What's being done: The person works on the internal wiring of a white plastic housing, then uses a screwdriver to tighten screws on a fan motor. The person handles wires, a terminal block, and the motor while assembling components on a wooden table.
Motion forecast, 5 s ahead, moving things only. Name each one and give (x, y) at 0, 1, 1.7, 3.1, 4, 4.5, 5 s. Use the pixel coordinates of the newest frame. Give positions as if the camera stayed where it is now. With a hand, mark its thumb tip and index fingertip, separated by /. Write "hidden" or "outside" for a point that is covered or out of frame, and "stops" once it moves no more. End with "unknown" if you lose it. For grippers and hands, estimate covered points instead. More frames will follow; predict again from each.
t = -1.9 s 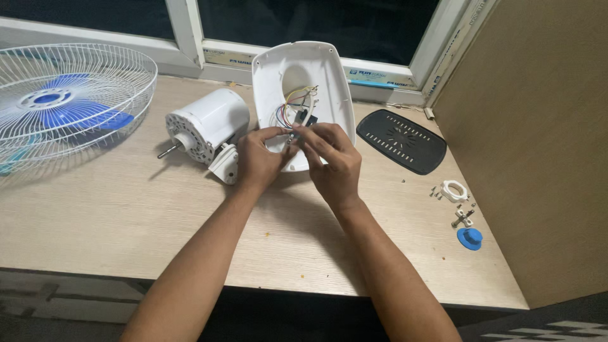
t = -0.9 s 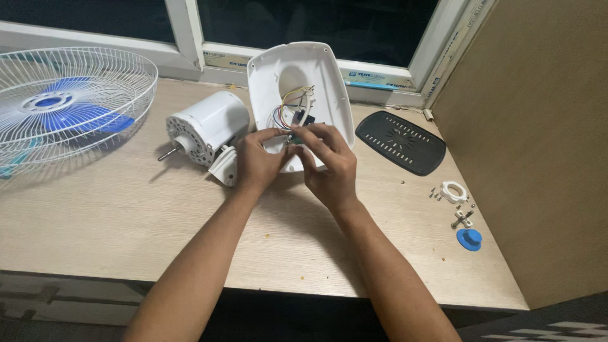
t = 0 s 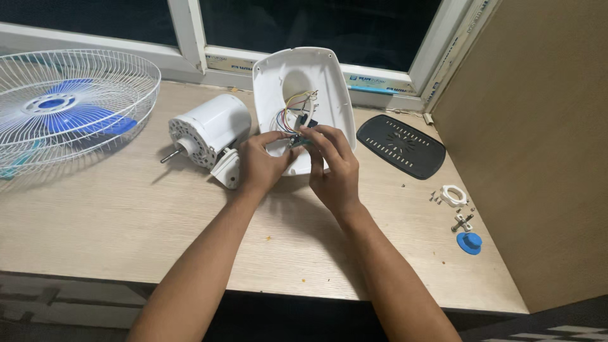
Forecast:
green-handled screwdriver: (303, 142) (318, 153) (331, 144) (325, 146) (317, 146) stops
right hand: (311, 145)/(304, 128) (307, 152)/(309, 146) (329, 132)/(326, 141) (312, 137)/(318, 135) (304, 144)/(309, 143) stops

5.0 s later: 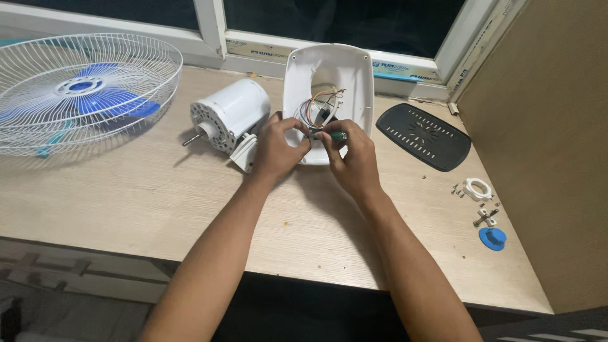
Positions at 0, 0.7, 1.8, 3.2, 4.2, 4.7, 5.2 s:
green-handled screwdriver: (334, 136) (336, 134) (327, 140) (341, 140) (404, 126) (456, 154) (455, 161)
left hand: (312, 141)/(306, 132) (310, 140)/(307, 132) (310, 142)/(307, 131) (333, 135)/(321, 131) (323, 121)/(309, 119) (311, 125)/(308, 126) (310, 129)/(310, 127)
right hand: (320, 134)/(326, 131) (319, 134)/(331, 129) (315, 144)/(318, 130) (325, 138)/(328, 127) (402, 126)/(404, 120) (445, 165)/(456, 166) (438, 175)/(445, 173)

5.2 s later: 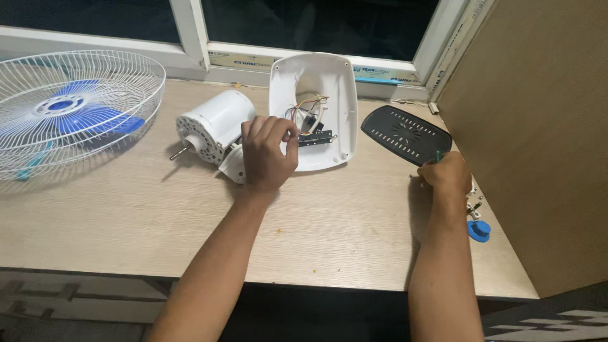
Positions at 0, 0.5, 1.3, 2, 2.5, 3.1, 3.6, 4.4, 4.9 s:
green-handled screwdriver: (438, 158) (392, 135) (345, 147) (349, 145) (357, 142) (366, 139) (353, 142) (362, 138) (362, 138)
black switch block with blue buttons: (314, 139) (314, 139) (315, 138) (315, 140) (317, 139) (329, 145) (314, 148) (317, 135) (317, 124)
left hand: (294, 136)/(294, 134) (288, 125)/(280, 128) (293, 140)/(287, 138) (293, 143)/(284, 139) (294, 139)/(288, 136) (312, 138)/(305, 135) (297, 127)/(295, 129) (300, 122)/(295, 121) (298, 122)/(290, 114)
right hand: (423, 173)/(429, 170) (380, 135)/(381, 129) (331, 146)/(336, 131) (332, 142)/(334, 134) (335, 136)/(337, 129) (345, 129)/(342, 131) (337, 130)/(328, 141) (341, 126)/(334, 136) (334, 134)/(335, 128)

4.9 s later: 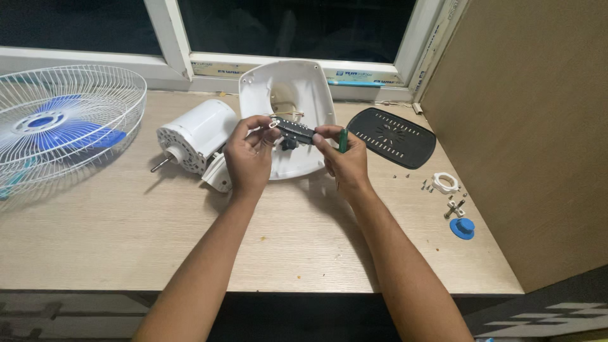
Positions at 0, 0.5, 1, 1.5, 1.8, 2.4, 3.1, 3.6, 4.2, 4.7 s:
green-handled screwdriver: (343, 142) (343, 143) (342, 142) (337, 145) (332, 146) stops
left hand: (278, 129)/(270, 121) (273, 130)/(275, 125) (276, 130)/(275, 125) (269, 131)/(269, 126) (268, 129)/(268, 126) (266, 126)/(272, 117) (279, 132)/(277, 116) (281, 134)/(277, 119) (286, 139)/(285, 123) (288, 141)/(284, 122)
right hand: (314, 138)/(316, 132) (313, 142)/(314, 135) (312, 140)/(317, 130) (306, 145)/(311, 135) (302, 152)/(309, 127) (299, 154)/(308, 129) (301, 149)/(307, 129) (297, 153)/(306, 121) (304, 149)/(307, 123) (303, 149)/(307, 122)

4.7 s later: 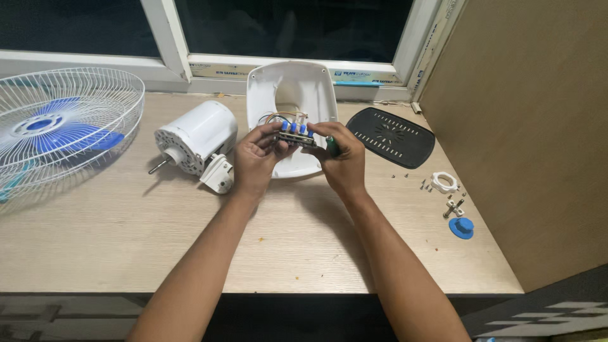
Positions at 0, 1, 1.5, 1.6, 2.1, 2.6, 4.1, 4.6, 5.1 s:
left hand: (289, 142)/(284, 123) (290, 143)/(287, 121) (289, 140)/(287, 121) (286, 139)/(284, 120) (295, 142)/(291, 119) (305, 157)/(299, 134) (311, 162)/(296, 132) (307, 159)/(290, 136) (309, 160)/(290, 135)

